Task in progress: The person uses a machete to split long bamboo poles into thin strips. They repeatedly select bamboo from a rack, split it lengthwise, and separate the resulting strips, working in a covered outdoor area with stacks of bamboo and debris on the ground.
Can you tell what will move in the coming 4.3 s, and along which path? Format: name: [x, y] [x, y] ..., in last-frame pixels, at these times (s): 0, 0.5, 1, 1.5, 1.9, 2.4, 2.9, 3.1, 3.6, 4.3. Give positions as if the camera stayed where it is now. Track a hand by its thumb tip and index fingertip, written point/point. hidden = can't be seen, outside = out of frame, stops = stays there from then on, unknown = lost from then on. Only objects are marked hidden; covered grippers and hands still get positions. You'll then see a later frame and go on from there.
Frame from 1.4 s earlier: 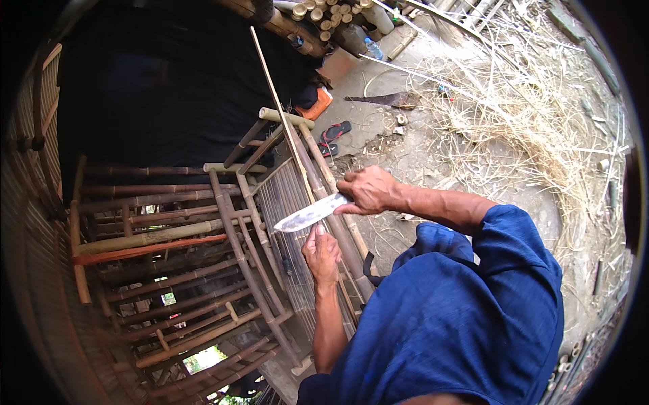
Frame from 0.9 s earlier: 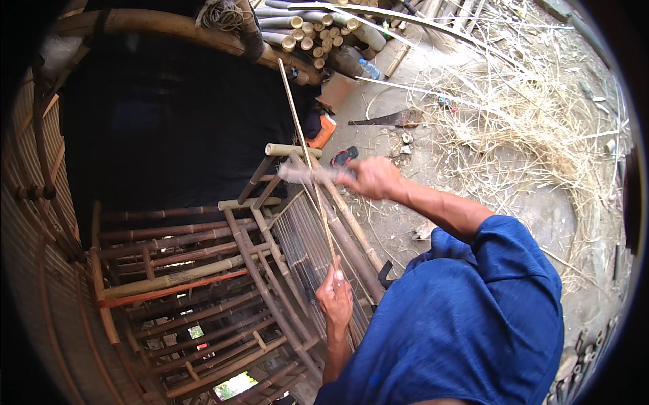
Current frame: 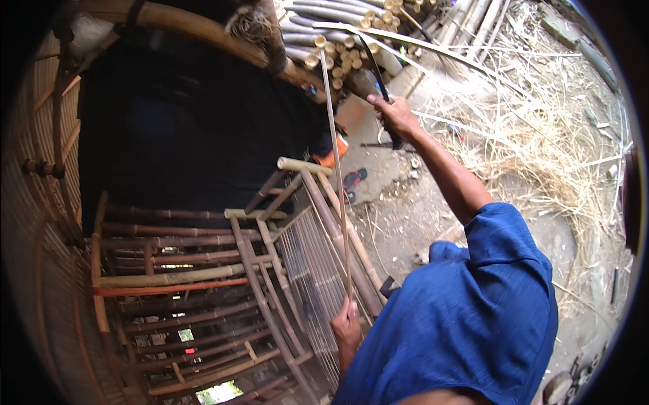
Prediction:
machete with black handle: [383, 93] [387, 209] [396, 208] [362, 185] [353, 238] [356, 193] [375, 169] [361, 184] [372, 123] [344, 207]
long thin bamboo strip: [340, 187] [364, 189] [380, 192] [356, 237] [352, 234] [353, 244] [363, 241] [356, 236] [369, 210] [346, 225]
left hand: [354, 306]/[347, 297] [369, 270]/[365, 261] [387, 282]/[387, 282] [360, 249]/[369, 246] [359, 228]/[362, 235] [363, 258]/[365, 247] [368, 280]/[375, 270] [368, 299]/[375, 288] [363, 312]/[373, 301] [345, 220]/[354, 221]
right hand: [372, 100]/[377, 114] [372, 234]/[375, 228] [379, 228]/[386, 223] [379, 189]/[387, 186] [372, 236]/[377, 232] [376, 193]/[382, 193] [383, 181]/[390, 184] [380, 171]/[388, 175] [360, 136]/[365, 150] [362, 205]/[365, 202]

